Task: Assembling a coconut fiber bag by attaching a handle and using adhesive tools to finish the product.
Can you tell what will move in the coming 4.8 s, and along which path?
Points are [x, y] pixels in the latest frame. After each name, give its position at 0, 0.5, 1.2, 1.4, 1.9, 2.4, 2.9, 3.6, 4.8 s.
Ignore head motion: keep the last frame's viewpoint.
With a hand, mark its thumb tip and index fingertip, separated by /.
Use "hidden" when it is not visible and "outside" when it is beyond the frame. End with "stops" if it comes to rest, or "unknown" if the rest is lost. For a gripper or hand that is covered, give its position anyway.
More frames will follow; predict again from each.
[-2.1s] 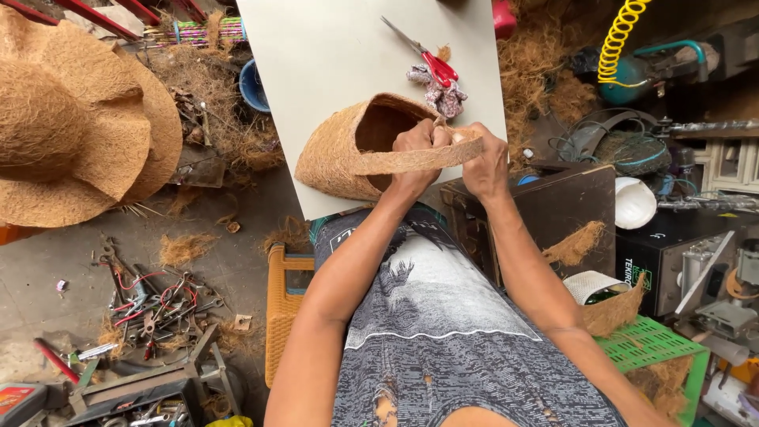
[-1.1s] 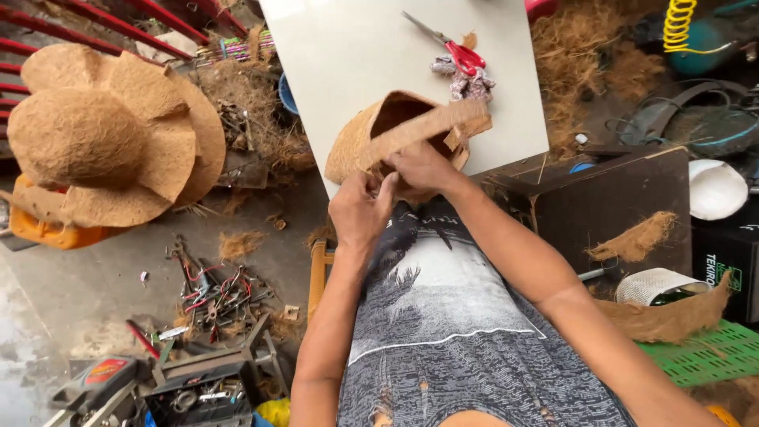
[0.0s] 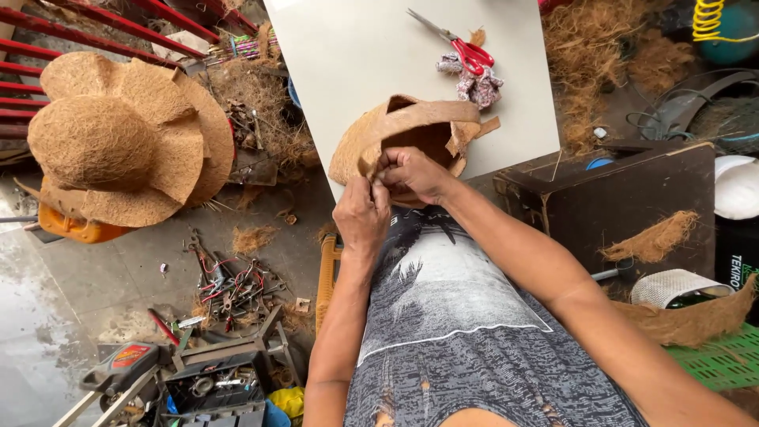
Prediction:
coconut fiber bag with handle: [401, 145] [406, 154] [420, 154] [416, 153] [424, 156] [424, 156] [426, 157] [389, 139] [398, 130]
left hand: [375, 182]/[374, 194] [336, 160]/[361, 140] [362, 173]/[374, 180] [372, 184]/[378, 189] [384, 190]/[402, 197] [387, 205]/[406, 204] [390, 215]/[398, 213] [323, 163]/[345, 150] [373, 174]/[338, 150]
right hand: [378, 180]/[376, 173] [376, 173]/[367, 172] [382, 176]/[383, 177] [386, 183]/[383, 183] [399, 184]/[398, 166] [402, 186]/[394, 172] [395, 204]/[391, 194] [422, 155]/[431, 116] [371, 162]/[357, 158]

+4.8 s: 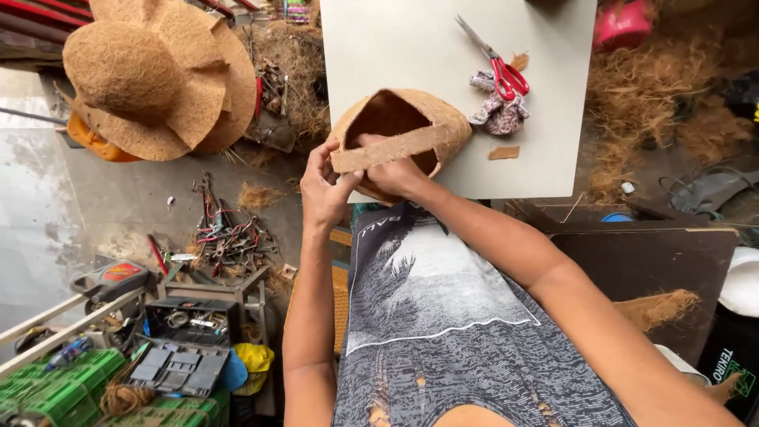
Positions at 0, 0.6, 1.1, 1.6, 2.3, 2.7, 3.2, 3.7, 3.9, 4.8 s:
coconut fiber bag with handle: [400, 136] [405, 135] [395, 137] [390, 140] [390, 134] [393, 135] [386, 132] [382, 134] [378, 140] [379, 142]
left hand: [362, 173]/[335, 141] [348, 164]/[351, 155] [345, 162]/[341, 143] [344, 166]/[350, 158] [343, 155]/[324, 121] [332, 161]/[333, 126] [342, 155]/[333, 124] [420, 174]/[423, 157] [435, 155]/[432, 152] [453, 170]/[443, 180]
right hand: [367, 160]/[355, 152] [357, 162]/[323, 154] [352, 150]/[314, 145] [313, 174]/[306, 168] [378, 144]/[371, 133] [351, 149]/[340, 178] [335, 159]/[326, 168] [463, 166]/[475, 94] [443, 160]/[442, 131] [450, 157]/[441, 130]

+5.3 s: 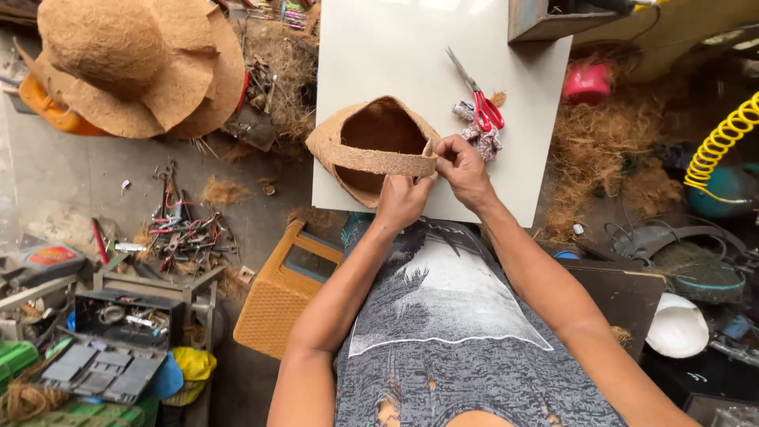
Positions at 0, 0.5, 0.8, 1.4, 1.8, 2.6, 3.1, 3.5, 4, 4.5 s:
coconut fiber bag with handle: [374, 148] [377, 148] [371, 168] [266, 305] outside outside [260, 415] outside outside [291, 425]
left hand: [433, 177]/[415, 200] [436, 180]/[426, 177] [420, 215]/[405, 189] [334, 308]/[282, 298] [282, 402]/outside [305, 407]/[245, 405] [294, 397]/[243, 417] [294, 409]/[242, 425] outside [242, 396]/[232, 382]
right hand: [431, 157]/[434, 151] [435, 153]/[437, 147] [379, 161]/[367, 145] [257, 272]/[267, 254] outside outside outside/[254, 426] outside outside outside

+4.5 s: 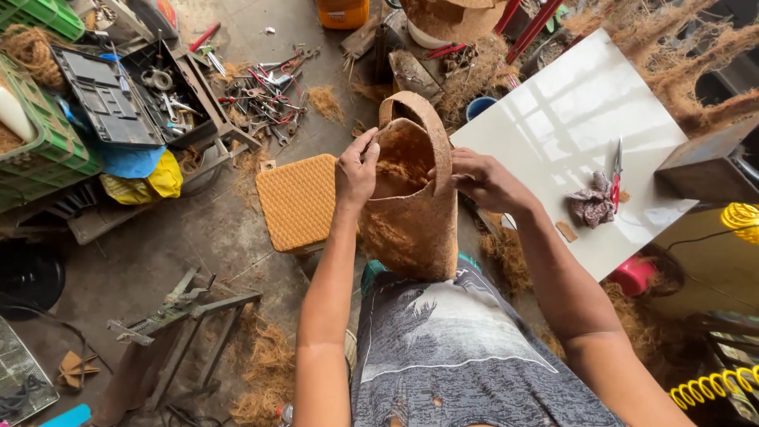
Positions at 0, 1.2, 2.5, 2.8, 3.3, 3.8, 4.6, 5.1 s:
coconut fiber bag with handle: [408, 190] [420, 193] [418, 192] [446, 206] [456, 221] [412, 156] [351, 142] [325, 131]
left hand: [375, 145]/[377, 129] [394, 163]/[398, 130] [376, 225]/[366, 205] [359, 334]/[355, 334] [340, 314]/[333, 311] [351, 302]/[344, 302] [385, 134]/[381, 115] [339, 132]/[339, 112]
right hand: [443, 179]/[441, 189] [461, 174]/[448, 166] [449, 202]/[448, 207] [461, 226]/[471, 234] [477, 208]/[476, 216] [434, 176]/[436, 179] [402, 127]/[389, 105] [365, 136]/[361, 115]

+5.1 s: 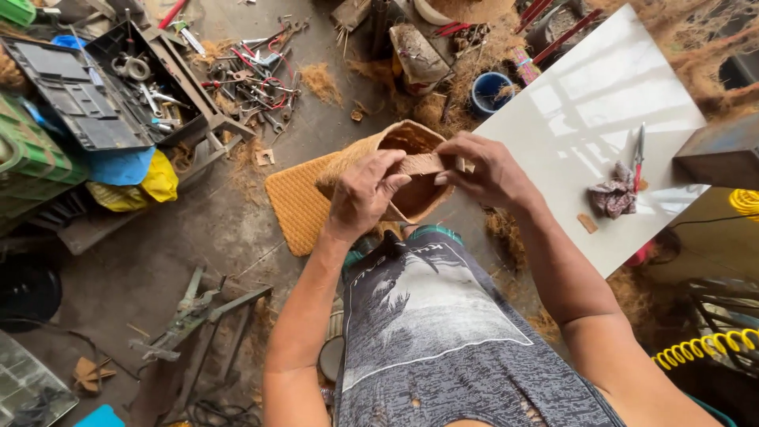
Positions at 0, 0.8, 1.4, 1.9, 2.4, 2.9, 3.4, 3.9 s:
coconut fiber bag with handle: [391, 173] [323, 210] [370, 193] [541, 173] [671, 185] [755, 215] [741, 151] [686, 93]
left hand: [408, 175]/[406, 152] [306, 217]/[288, 195] [358, 214]/[315, 189] [482, 177]/[480, 134] [634, 200]/[636, 110] [705, 234]/[727, 150] [715, 159]/[723, 81] [642, 112]/[642, 50]
right hand: [437, 179]/[430, 154] [350, 193]/[341, 178] [391, 169]/[379, 148] [615, 155]/[615, 137] [738, 183]/[726, 152] outside outside [735, 110]/[730, 99]

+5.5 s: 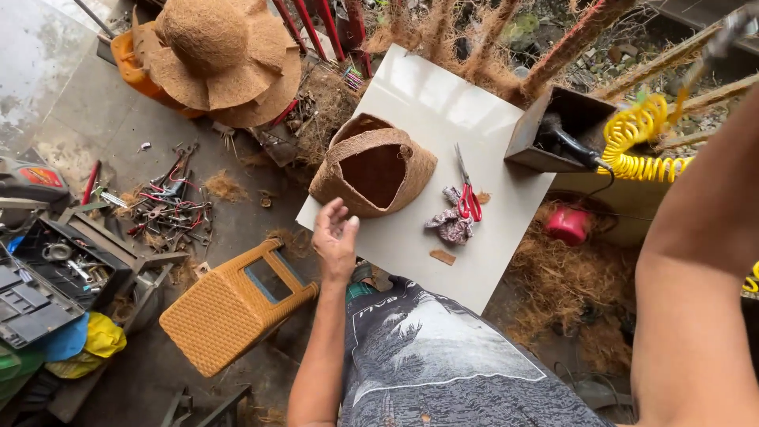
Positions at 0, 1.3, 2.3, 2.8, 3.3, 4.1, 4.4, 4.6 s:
coconut fiber bag with handle: [372, 166] [363, 184] [352, 207] [363, 183] [374, 182] [345, 191] [324, 201] [324, 201]
green spray gun with metal cup: hidden [416, 240] [404, 278] [422, 247] [439, 203] [443, 263] [467, 376] [465, 398]
left hand: [355, 219]/[339, 200] [391, 207]/[366, 158] [281, 246]/[256, 210] [359, 218]/[335, 185] [390, 194]/[367, 168] [348, 212]/[330, 178] [333, 263]/[318, 232] [373, 354]/[376, 324]
right hand: [669, 147]/[687, 112] [388, 242]/[386, 259] [376, 272]/[374, 257] [384, 251]/[383, 257] [408, 219]/[408, 234] [401, 268]/[401, 257] [416, 369]/[407, 330] [404, 384]/[397, 350]

